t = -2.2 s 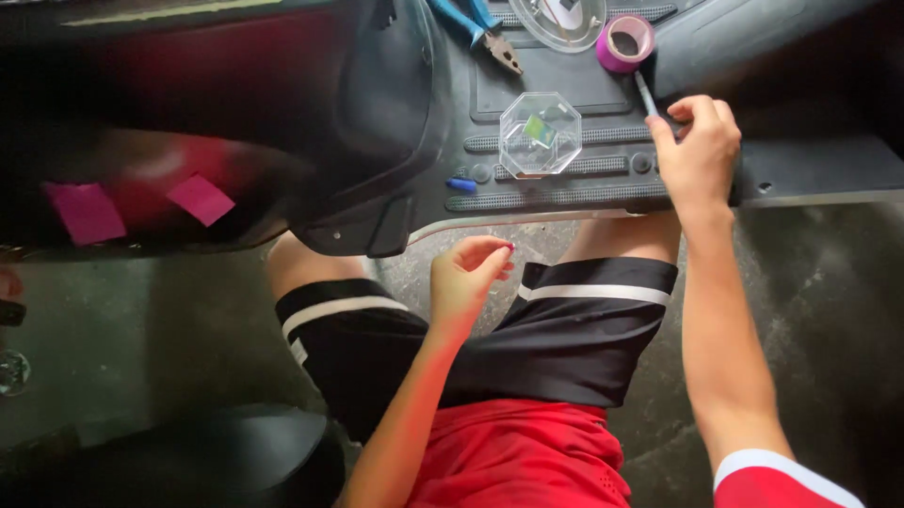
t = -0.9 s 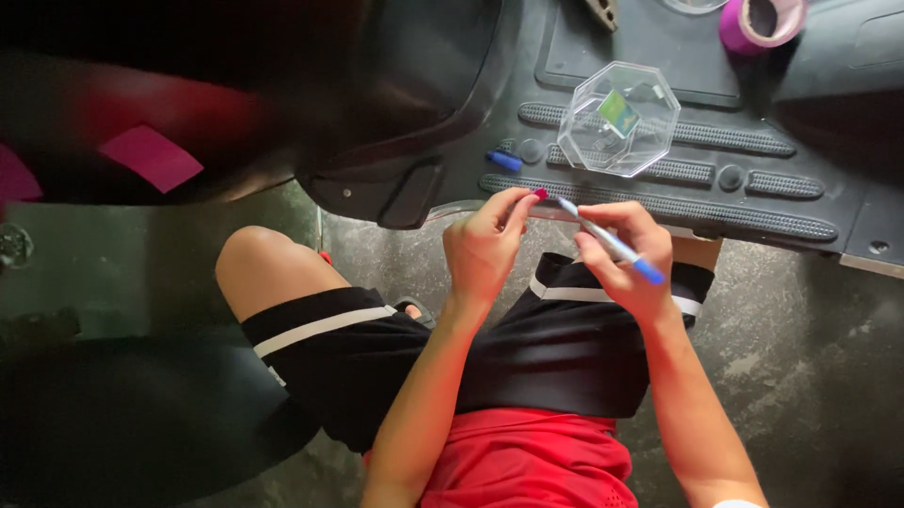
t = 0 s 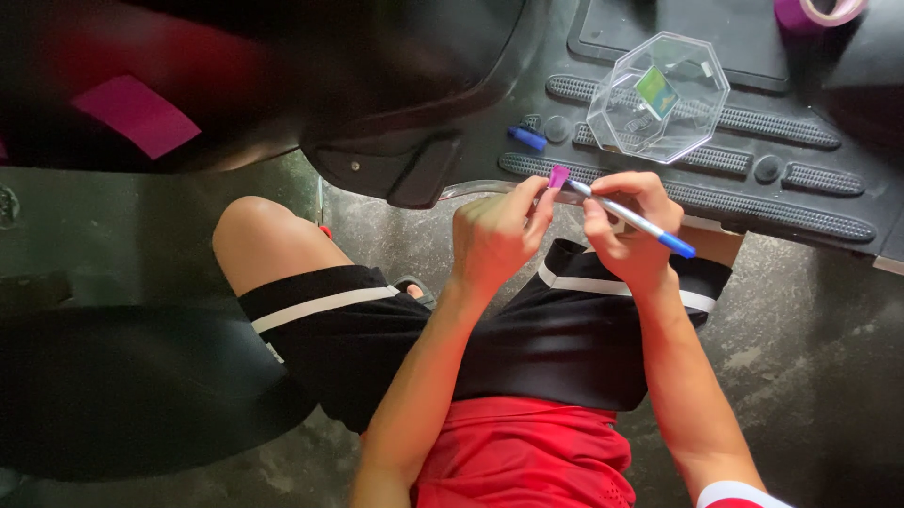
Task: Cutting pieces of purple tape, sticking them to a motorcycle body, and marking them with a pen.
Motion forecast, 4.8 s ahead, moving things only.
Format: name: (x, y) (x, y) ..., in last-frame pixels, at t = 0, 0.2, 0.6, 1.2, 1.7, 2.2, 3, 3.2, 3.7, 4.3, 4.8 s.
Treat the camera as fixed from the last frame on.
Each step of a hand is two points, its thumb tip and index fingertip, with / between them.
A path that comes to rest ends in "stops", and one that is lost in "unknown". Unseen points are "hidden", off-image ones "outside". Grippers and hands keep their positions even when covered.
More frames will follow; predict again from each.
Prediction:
white and blue marker pen: (630, 217) (624, 209) (622, 202) (619, 195) (652, 213) (793, 168) (774, 154) (765, 149) (759, 151) (726, 275) (726, 275)
small screw wrapped in purple tape: (558, 176) (557, 174) (558, 170) (558, 168) (558, 166) (580, 145) (591, 160) (593, 164) (598, 171) stops
piece of purple tape with a jagged end: outside outside outside outside outside outside outside outside outside outside (39, 215)
small dark metal screw: hidden hidden hidden hidden hidden hidden hidden hidden hidden (482, 352) (502, 331)
left hand: (552, 192)/(545, 182) (555, 190)/(547, 183) (555, 189)/(547, 183) (556, 185)/(547, 177) (554, 184)/(547, 177) (576, 161)/(567, 144) (620, 95)/(620, 102) (625, 97)/(626, 107) (621, 135)/(614, 130) (456, 364)/(471, 358) (155, 212)/(137, 202)
right hand: (591, 199)/(606, 183) (582, 189)/(600, 179) (579, 187)/(596, 177) (579, 179)/(595, 172) (607, 189)/(624, 181) (789, 154)/(798, 133) (780, 152)/(790, 116) (774, 155)/(772, 116) (775, 148)/(753, 116) (495, 356)/(496, 343) (513, 338)/(517, 324)

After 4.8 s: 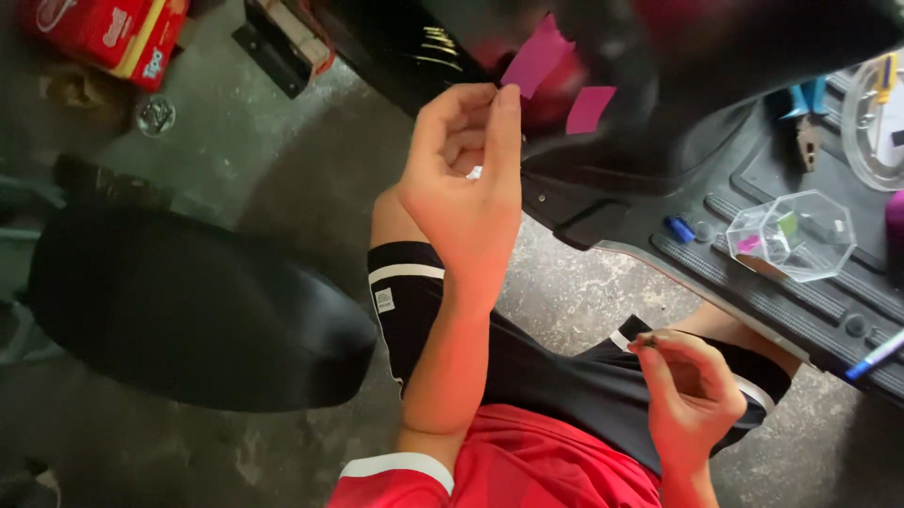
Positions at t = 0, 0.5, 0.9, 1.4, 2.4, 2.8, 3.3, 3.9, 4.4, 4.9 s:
piece of purple tape with a jagged end: (537, 58) (620, 73) (877, 308) outside outside (820, 288) (702, 274) (738, 324) (748, 395) (741, 436)
small dark metal screw: (643, 340) (668, 316) (774, 311) hidden hidden hidden hidden hidden (678, 312) (692, 338)
left hand: (514, 102)/(496, 90) (605, 119)/(587, 122) (828, 343)/(791, 303) outside/(898, 311) (869, 305)/(872, 268) (748, 285)/(743, 253) (664, 311)/(675, 283) (642, 326)/(689, 315) (653, 326)/(657, 308) (652, 336)/(660, 329)
right hand: (651, 350)/(663, 337) (676, 322)/(692, 309) (766, 311)/(796, 301) (878, 363)/(887, 352) (835, 308)/(876, 289) (755, 294)/(777, 270) (699, 280)/(703, 252) (662, 300)/(675, 270) (738, 291)/(713, 250) (699, 367)/(721, 334)

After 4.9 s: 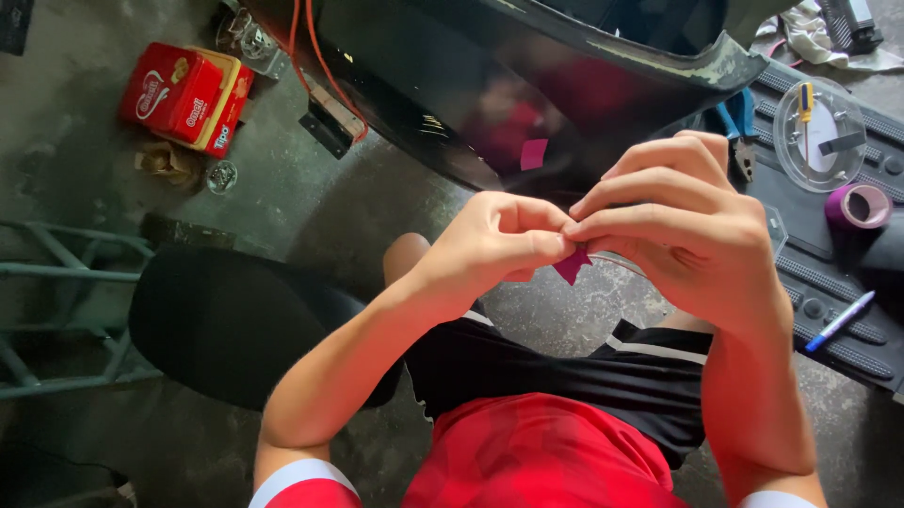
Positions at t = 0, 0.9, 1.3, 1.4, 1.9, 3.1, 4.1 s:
white and blue marker pen: (840, 320) (840, 320) (840, 320) (840, 320) (840, 320) outside outside
piece of purple tape with a jagged end: (572, 262) (569, 260) (589, 264) (592, 264) (604, 266) (729, 207) hidden
small dark metal screw: (574, 234) (586, 258) hidden hidden hidden hidden hidden
left hand: (562, 244)/(576, 245) (568, 293)/(567, 243) (562, 251)/(565, 232) (546, 241)/(551, 228) (605, 252)/(608, 256) (722, 201)/(724, 194) (729, 201)/(766, 171)
right hand: (580, 251)/(580, 222) (587, 261)/(600, 243) (581, 243)/(596, 228) (591, 246)/(600, 230) (874, 287)/(879, 261) (784, 255)/(810, 250) (785, 237)/(804, 225)

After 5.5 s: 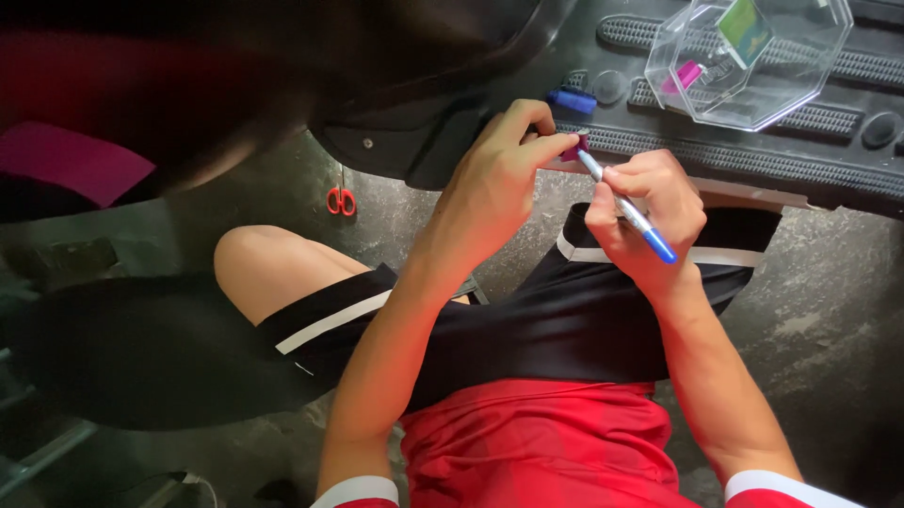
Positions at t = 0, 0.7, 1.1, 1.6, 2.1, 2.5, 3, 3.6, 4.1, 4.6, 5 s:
white and blue marker pen: (626, 206) (694, 234) (679, 207) (697, 210) (672, 214) (664, 216) (660, 213) (670, 222) (860, 107) (715, 196) (715, 196)
piece of purple tape with a jagged end: (573, 148) (572, 144) (581, 138) (579, 147) (600, 151) (604, 154) (602, 154) (600, 154) (588, 166) (520, 238) (575, 210)
left hand: (527, 169)/(570, 133) (540, 151)/(562, 130) (572, 140)/(583, 113) (573, 137)/(590, 122) (587, 145)/(597, 130) (588, 147)/(598, 134) (590, 148)/(598, 134) (587, 148)/(596, 133) (575, 160)/(581, 137) (515, 236)/(531, 220) (307, 181)/(300, 178)
right hand: (602, 180)/(618, 176) (664, 208)/(682, 186) (654, 192)/(663, 159) (672, 195)/(680, 163) (636, 182)/(645, 170) (633, 184)/(640, 171) (630, 178)/(637, 164) (639, 190)/(652, 173) (859, 135)/(887, 62) (542, 232)/(546, 213) (588, 211)/(586, 200)

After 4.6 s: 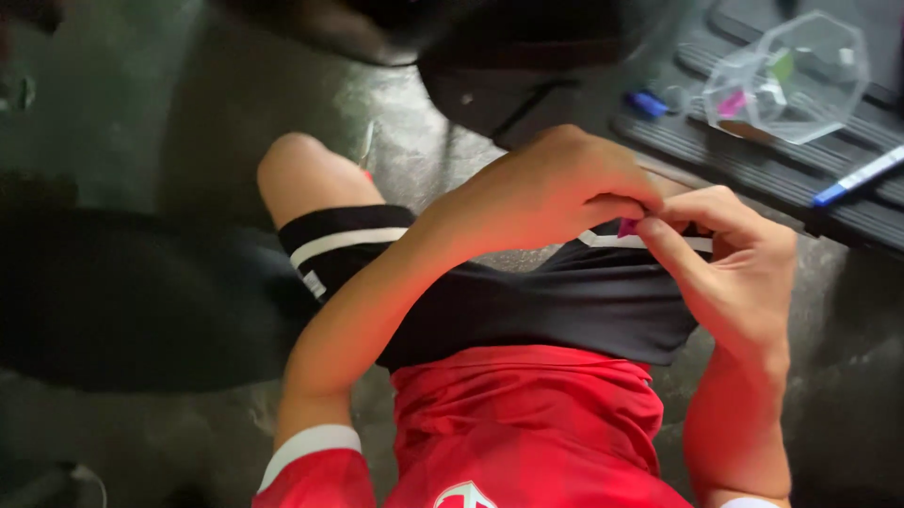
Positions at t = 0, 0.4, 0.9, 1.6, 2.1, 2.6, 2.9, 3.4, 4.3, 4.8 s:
red-handled scissors: (367, 162) (367, 162) (348, 144) (576, 310) (585, 303) (582, 300) (576, 302) (486, 257) (451, 212) (441, 188)
piece of purple tape with a jagged end: (629, 226) (660, 221) (677, 282) (671, 287) (663, 281) (663, 284) (665, 285) (760, 130) (685, 120) (720, 86)
small dark metal screw: hidden (682, 211) (686, 244) (692, 296) (687, 291) (691, 290) (687, 288) hidden hidden hidden
left hand: (632, 220)/(652, 208) (365, 148)/(358, 144) (359, 176)/(347, 165) (556, 370)/(562, 313) (553, 350)/(569, 314) (550, 353)/(567, 323) (554, 373)/(564, 337) (483, 305)/(473, 273) (440, 220)/(440, 216) (425, 198)/(418, 195)
right hand: (646, 227)/(655, 209) (676, 224)/(676, 213) (681, 295)/(679, 281) (675, 305)/(677, 286) (672, 301)/(677, 297) (677, 301)/(681, 296) (675, 300)/(676, 292) (781, 172)/(784, 151) (681, 148)/(684, 135) (772, 195)/(682, 214)

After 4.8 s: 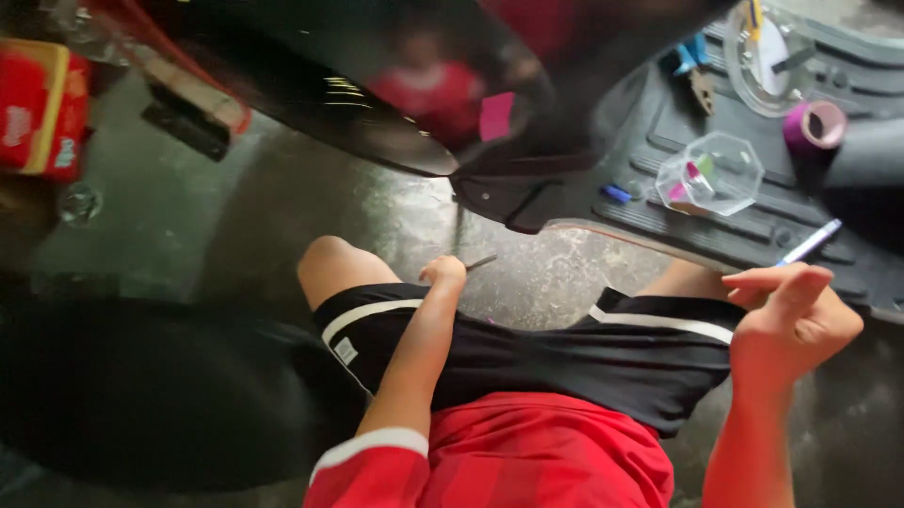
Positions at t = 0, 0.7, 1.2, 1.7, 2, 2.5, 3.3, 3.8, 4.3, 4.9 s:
roll of purple tape: (814, 127) (814, 127) (813, 208) (755, 356) (710, 355) (760, 343) (743, 313) (753, 315) (678, 311) (658, 311)
red-handled scissors: (475, 265) (477, 262) (489, 282) stops
left hand: (456, 273)/(449, 271) (458, 261)/(457, 263) (579, 328)/(576, 310) (705, 363)/(721, 316) (679, 356)/(687, 315) (704, 362)/(733, 267) (680, 299)/(682, 279) (689, 308)/(689, 263) (634, 282)/(629, 273) (627, 349)/(621, 320)
right hand: (807, 276)/(724, 289) (801, 179)/(835, 158) (776, 239)/(794, 236) (737, 379)/(738, 369) (739, 399)/(844, 381) (741, 352)/(816, 338) (708, 336)/(777, 315) (726, 344)/(795, 324) (673, 331)/(710, 320) (681, 302)/(686, 257)

